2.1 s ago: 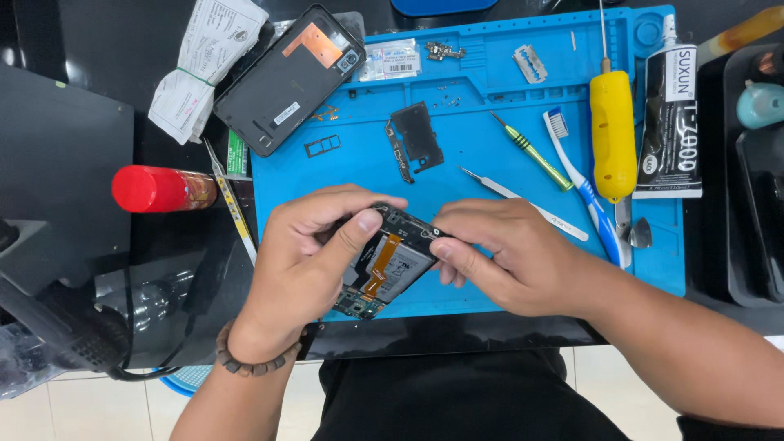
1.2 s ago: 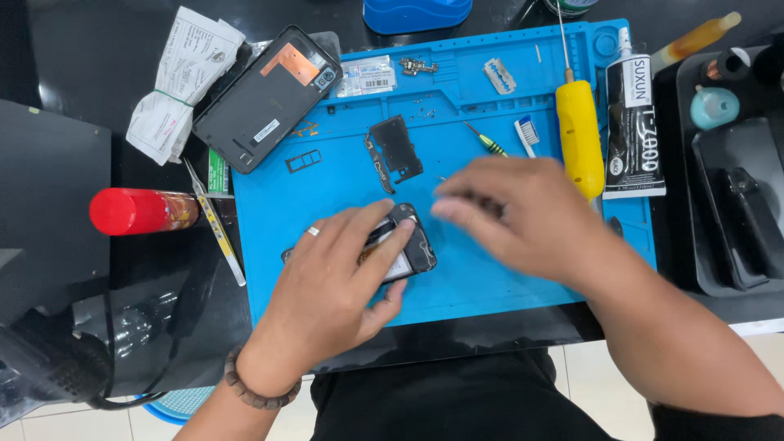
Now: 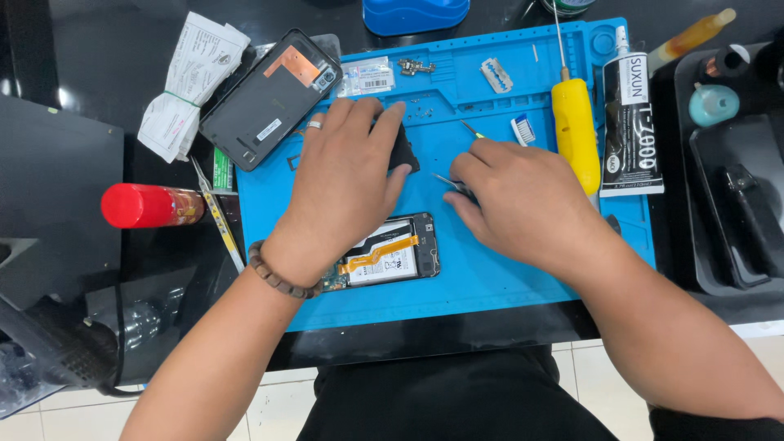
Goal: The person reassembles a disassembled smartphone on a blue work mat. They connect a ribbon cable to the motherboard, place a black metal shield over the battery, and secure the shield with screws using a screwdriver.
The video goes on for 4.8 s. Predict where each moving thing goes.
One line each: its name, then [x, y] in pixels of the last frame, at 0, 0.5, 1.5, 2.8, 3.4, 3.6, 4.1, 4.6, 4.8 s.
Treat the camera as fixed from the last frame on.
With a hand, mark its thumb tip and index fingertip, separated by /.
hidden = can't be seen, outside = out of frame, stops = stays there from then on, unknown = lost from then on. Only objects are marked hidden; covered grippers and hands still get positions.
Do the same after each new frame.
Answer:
black shield plate: [403, 151] [390, 147] [310, 175] [303, 182] stops
green precision screwdriver: [475, 132] [475, 132] [475, 132] [467, 145] [464, 157] [463, 159] [457, 176] [461, 174] [463, 176]
silver tweezers: [456, 185] [455, 186] [497, 201] [497, 201] [497, 201] [497, 201] [497, 201] hidden hidden
left hand: [407, 169]/[399, 103] [395, 144]/[400, 113] [294, 183]/[281, 187] [379, 186]/[366, 168] [376, 189]/[363, 168] [378, 192]/[366, 170] [395, 197]/[377, 177] [401, 207]/[389, 171] [364, 198]/[371, 188]
right hand: [447, 197]/[463, 179] [445, 193]/[461, 175] [499, 160]/[512, 133] [479, 146]/[483, 136] [464, 166]/[495, 131] [461, 166]/[495, 133] [441, 195]/[472, 167] [453, 177]/[483, 156] [453, 178]/[474, 158]

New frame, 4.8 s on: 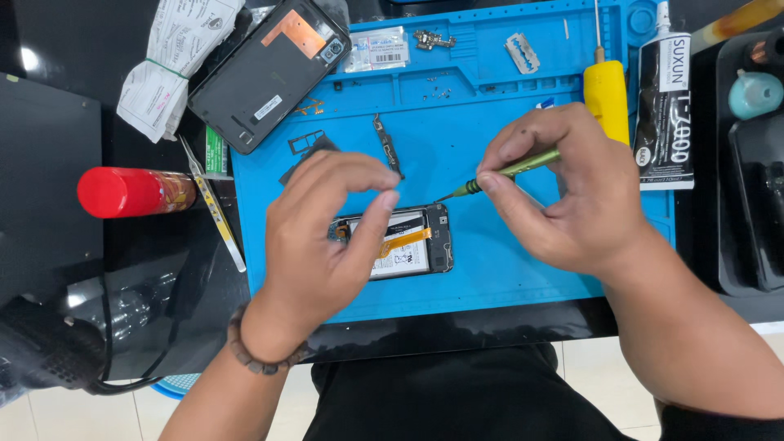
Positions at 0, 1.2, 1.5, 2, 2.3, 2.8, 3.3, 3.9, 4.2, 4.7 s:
green precision screwdriver: [505, 175] [467, 209] [459, 214] [438, 222] [425, 226] [437, 225] [428, 229] [448, 200] [459, 184] [478, 156]
left hand: [389, 197]/[396, 185] [448, 288]/[445, 249] [448, 287]/[446, 251] [444, 290]/[441, 252] [441, 293]/[431, 256] [440, 293]/[439, 251] [440, 293]/[437, 253] [441, 295]/[438, 257] [442, 299]/[438, 260] [366, 191]/[344, 142]
right hand: [485, 175]/[513, 154] [446, 219]/[451, 199] [442, 227]/[446, 211] [443, 233]/[428, 222] [422, 249]/[421, 191] [440, 251]/[469, 202] [441, 235]/[486, 244] [438, 226]/[483, 239] [440, 232]/[469, 228] [484, 158]/[490, 155]

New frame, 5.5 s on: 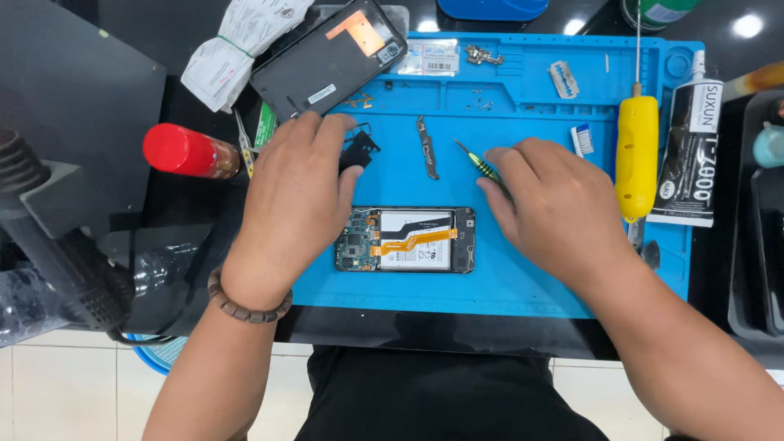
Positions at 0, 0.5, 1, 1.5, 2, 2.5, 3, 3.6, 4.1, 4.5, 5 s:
opened smartphone with exposed battery: [404, 240] [399, 243] [414, 237] [437, 197] [442, 184] [425, 211] [452, 232] [459, 233] [462, 234] [457, 238] [459, 242]
black shield plate: [356, 151] [341, 220] [339, 225] [356, 221] [411, 212] [422, 204] [447, 213] [456, 198] [451, 203] [445, 207] [447, 213]
green precision screwdriver: [488, 170] [474, 161] stops
left hand: [355, 169]/[351, 126] [332, 214]/[327, 203] [323, 220]/[317, 208] [332, 224]/[300, 205] [389, 235]/[371, 238] [401, 223]/[383, 225] [425, 240]/[412, 222] [434, 242]/[396, 191] [431, 242]/[411, 189] [419, 238]/[410, 197] [420, 240]/[412, 202]
right hand: [483, 180]/[492, 158] [417, 287]/[418, 205] [424, 284]/[431, 202] [439, 256]/[485, 166] [440, 252]/[504, 166] [460, 236]/[475, 176] [488, 200]/[487, 207] [498, 186]/[496, 195] [492, 186]/[490, 194] [484, 195]/[496, 196] [487, 198]/[485, 201]

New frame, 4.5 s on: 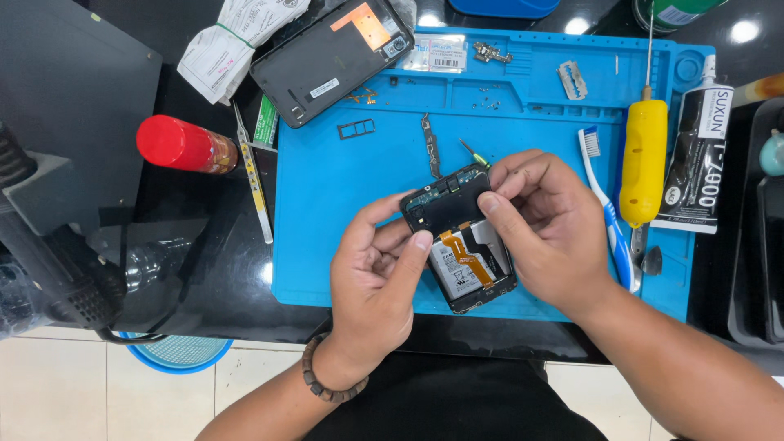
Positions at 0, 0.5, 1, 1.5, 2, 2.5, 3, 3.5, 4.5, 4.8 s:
opened smartphone with exposed battery: [459, 240] [461, 244] [460, 255] [420, 263] [404, 267] [415, 278] [417, 278] [418, 278] [417, 288] [421, 284]
black shield plate: [448, 208] [450, 215] [452, 227] [408, 225] [395, 221] [416, 237] [421, 238] [420, 239] [420, 246] [424, 248]
narrow black bracket strip: [431, 145] [431, 145] [431, 145] [431, 145] [428, 159] [400, 216] [409, 217] [408, 217] [413, 223] [419, 224]
left hand: [422, 240]/[413, 198] [423, 242]/[415, 202] [422, 248]/[414, 221] [383, 247]/[386, 222] [371, 239]/[374, 205] [391, 244]/[397, 203] [396, 242]/[401, 201] [397, 243]/[401, 202] [393, 244]/[401, 224] [396, 247]/[403, 227]
right hand: [490, 197]/[502, 198] [492, 201]/[489, 204] [489, 210]/[481, 223] [483, 180]/[474, 169] [436, 135]/[420, 133] [429, 220]/[414, 208] [439, 217]/[420, 208] [437, 222]/[424, 211] [432, 225]/[416, 217] [436, 230]/[421, 215]

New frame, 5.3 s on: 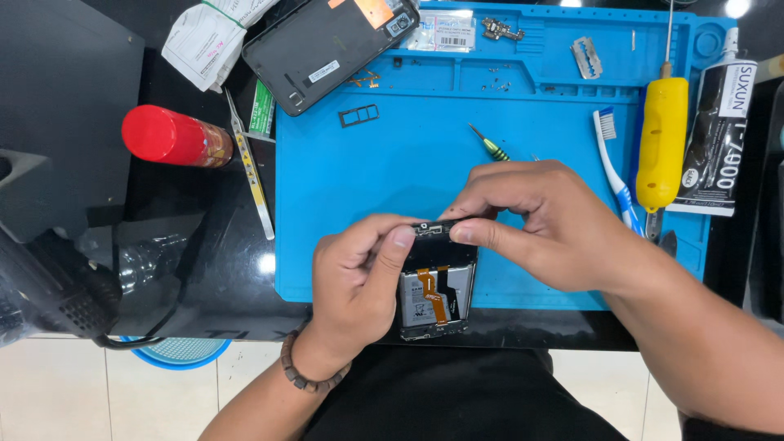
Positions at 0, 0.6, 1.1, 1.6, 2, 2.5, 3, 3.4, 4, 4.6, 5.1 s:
opened smartphone with exposed battery: [436, 278] [443, 280] [449, 256] [445, 241] [445, 247] [457, 249] stops
black shield plate: [439, 251] [436, 245] [427, 220] [412, 231] [416, 247] stops
green precision screwdriver: [494, 149] [494, 149] [494, 149] [494, 149] [494, 149] [494, 149] [539, 174] [666, 128] [661, 126] [651, 137] [632, 154]
narrow black bracket strip: [431, 229] [425, 218] [411, 198] [388, 224] [392, 233] [397, 245] stops
left hand: [405, 234]/[425, 227] [385, 235]/[417, 217] [407, 250]/[402, 202] [410, 270]/[375, 202] [419, 211]/[421, 181] [477, 77]/[471, 83] [459, 69]/[473, 92] [481, 60]/[478, 74] [515, 128]/[511, 78] [520, 140]/[510, 98] [527, 149]/[517, 108]
right hand: [455, 232]/[446, 228] [466, 205]/[448, 206] [475, 192]/[449, 150] [445, 288]/[458, 194] [457, 298]/[461, 221] [510, 221]/[530, 185] [540, 181]/[562, 183] [655, 130]/[691, 120] [640, 133]/[709, 116] [617, 148]/[695, 123] [591, 158]/[662, 153]

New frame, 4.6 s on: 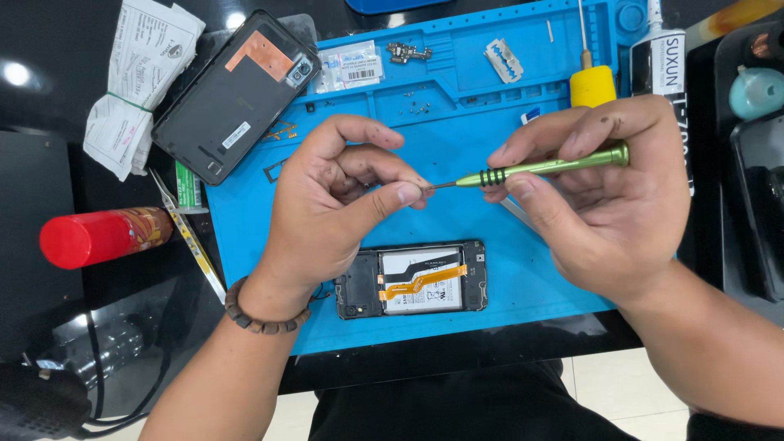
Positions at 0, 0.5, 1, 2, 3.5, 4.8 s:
opened smartphone with exposed battery: [410, 279] [410, 279] [410, 279] [398, 261] [387, 261] [387, 258]
green precision screwdriver: [534, 169] [528, 182] [529, 180] [520, 202] hidden [451, 234]
left hand: [412, 187]/[396, 144] [423, 194]/[402, 155] [442, 203]/[427, 153] [413, 303]/[418, 234] [429, 294]/[432, 243] [427, 298]/[433, 241]
right hand: [514, 177]/[578, 146] [497, 186]/[562, 174] [496, 184]/[548, 165] [493, 203]/[514, 173] [422, 238]/[450, 234] [448, 244]/[512, 249]

